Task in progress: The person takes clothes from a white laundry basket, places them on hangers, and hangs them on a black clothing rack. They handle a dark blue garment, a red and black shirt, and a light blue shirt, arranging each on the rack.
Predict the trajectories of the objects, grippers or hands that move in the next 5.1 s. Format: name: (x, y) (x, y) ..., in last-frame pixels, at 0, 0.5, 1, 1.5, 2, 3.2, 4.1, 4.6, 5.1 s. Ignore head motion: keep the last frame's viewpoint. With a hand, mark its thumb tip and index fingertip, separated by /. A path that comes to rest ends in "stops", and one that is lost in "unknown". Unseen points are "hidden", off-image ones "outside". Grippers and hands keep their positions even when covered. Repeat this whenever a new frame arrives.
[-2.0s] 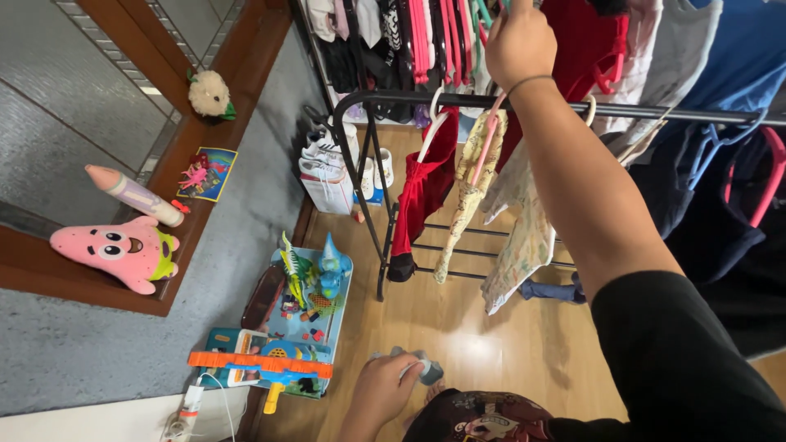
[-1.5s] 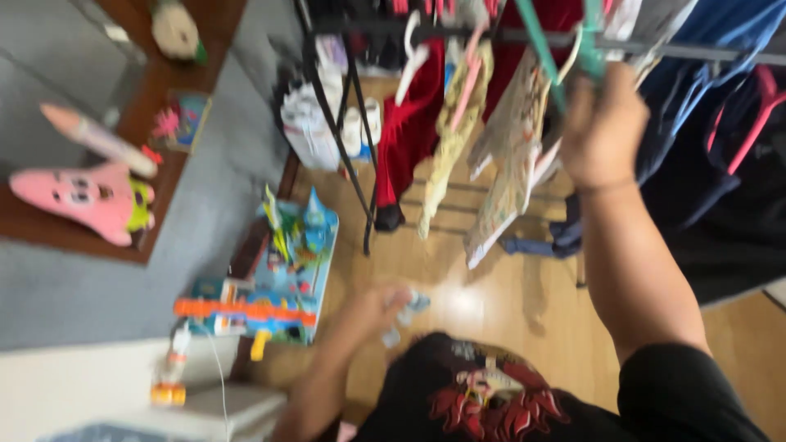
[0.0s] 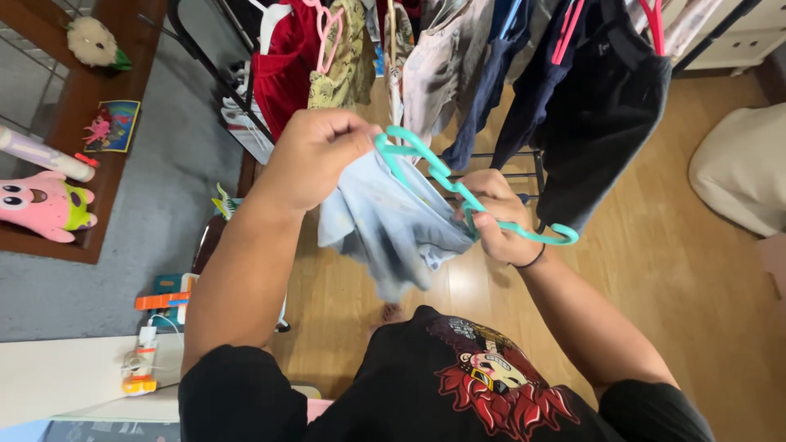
teal plastic hanger: (457, 194) (465, 206) (462, 208) (488, 230) (485, 204) (464, 217) (506, 212) (526, 209) (528, 220)
light blue shirt: (387, 221) (397, 206) (398, 221) (441, 253) (462, 244) (454, 252) (468, 243) (492, 246) (488, 233)
left hand: (371, 137)/(373, 148) (370, 105)/(368, 122) (358, 98)/(351, 122) (386, 190)/(385, 192) (404, 203)/(400, 202) (397, 223)/(386, 224) (375, 222)/(369, 204) (428, 230)/(405, 199) (413, 174)/(416, 173)
right hand: (481, 217)/(460, 222) (486, 235)/(485, 243) (485, 240)/(511, 256) (469, 239)/(488, 249) (543, 238)/(546, 222) (520, 245)/(527, 221) (566, 240)/(566, 239) (582, 248)/(581, 251) (585, 254)/(583, 257)

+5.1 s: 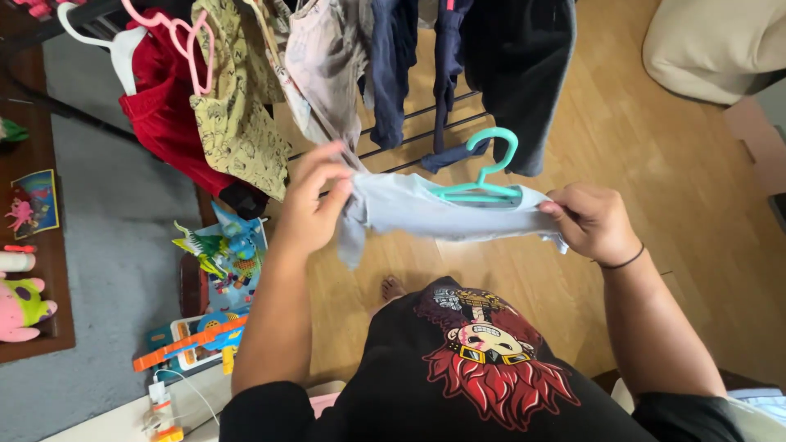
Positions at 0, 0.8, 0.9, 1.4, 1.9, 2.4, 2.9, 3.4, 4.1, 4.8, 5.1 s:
teal plastic hanger: (479, 189) (483, 184) (482, 182) (480, 193) (481, 186) (493, 194) (487, 197) (485, 189) (477, 209) (414, 219) (366, 180)
light blue shirt: (442, 214) (454, 213) (454, 210) (466, 226) (475, 221) (474, 224) (452, 233) (481, 218) (460, 243) (404, 238) (358, 219)
yellow patterned garment on pink hanger: (238, 123) (238, 123) (238, 123) (238, 123) (238, 123) (238, 123) (238, 123) (238, 123) (238, 123) (250, 114) (258, 111)
left hand: (345, 178)/(347, 175) (382, 205)/(375, 189) (375, 210)/(369, 203) (385, 205)/(382, 190) (382, 212)/(379, 205) (390, 215)/(386, 203) (384, 188)/(378, 184) (392, 194)/(389, 185) (378, 199)/(379, 202) (254, 123)/(216, 109) (241, 125)/(241, 131)
right hand: (546, 205)/(546, 207) (548, 202)/(547, 203) (548, 201)/(548, 202) (552, 208)/(549, 210) (576, 201)/(605, 196) (548, 209)/(556, 207) (553, 219)/(558, 218) (575, 206)/(580, 209) (558, 249)/(563, 243) (488, 267)/(492, 272) (426, 238)/(433, 248)

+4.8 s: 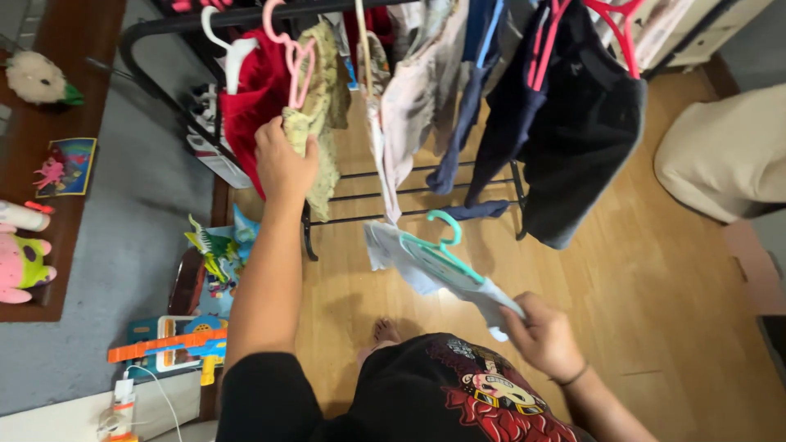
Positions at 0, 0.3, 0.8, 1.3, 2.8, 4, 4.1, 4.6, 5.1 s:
teal plastic hanger: (441, 253) (403, 207) (359, 97) outside hidden hidden hidden hidden hidden
light blue shirt: (432, 268) (393, 242) (338, 155) (315, 60) (290, 30) hidden hidden hidden hidden
yellow patterned garment on pink hanger: (314, 129) (319, 128) (283, 107) (268, 106) (277, 141) hidden hidden hidden hidden
left hand: (311, 138)/(280, 119) (296, 137)/(294, 143) (287, 147)/(279, 139) (282, 141)/(278, 141) (251, 162)/(238, 142) (374, 226)/(368, 225) (379, 224)/(373, 223) (394, 224)/(386, 222) (392, 228)/(388, 226)
right hand: (506, 311)/(509, 318) (451, 272)/(455, 284) (375, 160)/(380, 173) (341, 33)/(346, 45) (408, 238)/(405, 218) (573, 399)/(574, 405) (576, 403)/(577, 411) (585, 436)/(576, 437) outside

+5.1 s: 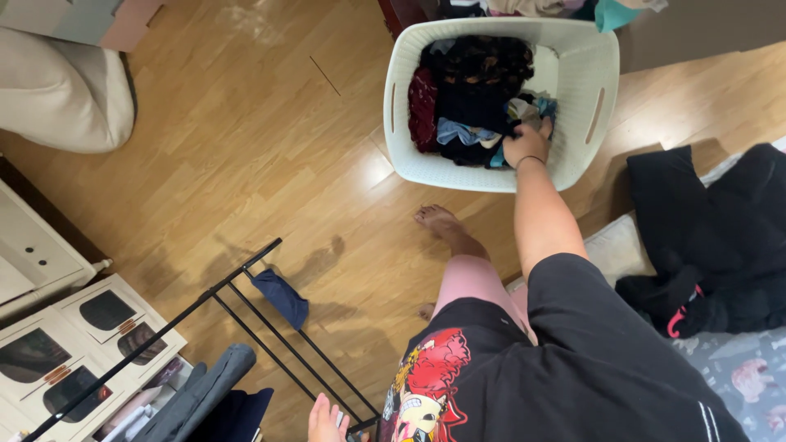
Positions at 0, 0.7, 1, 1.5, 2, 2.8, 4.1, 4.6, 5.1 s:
white sock with yellow cuff: (523, 113) (413, 274) (370, 342) (352, 318) (358, 305) (361, 328) outside outside outside
white and gray sock with yellow cuff: hidden hidden hidden hidden (497, 136) (546, 159) (310, 336) (304, 312) (320, 293)
left hand: (323, 402)/(322, 395) (381, 299)/(370, 270) (372, 303)/(374, 298) (348, 309)/(351, 308) (354, 306)/(356, 303) (363, 289)/(366, 283) (307, 372)/(290, 366) (295, 324)/(301, 324) (315, 310)/(323, 313)
right hand: (508, 136)/(512, 132) (431, 248)/(426, 220) (396, 322)/(384, 296) (480, 169)/(482, 156) (495, 141)/(501, 122) (564, 138)/(569, 137) (323, 313)/(310, 304) (302, 301)/(297, 295) (323, 289)/(304, 277)

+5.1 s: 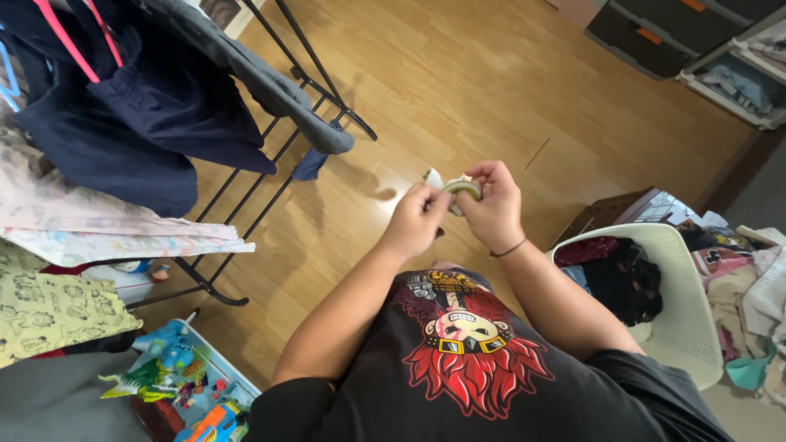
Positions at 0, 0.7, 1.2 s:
white sock with yellow cuff: (432, 183) (413, 177) (394, 187)
white and gray sock with yellow cuff: (462, 192) (437, 199) (416, 217)
left hand: (448, 195)/(444, 204) (423, 204)/(415, 202) (401, 200)/(403, 199)
right hand: (461, 193)/(469, 172) (446, 208)/(437, 193) (440, 223)/(443, 224)

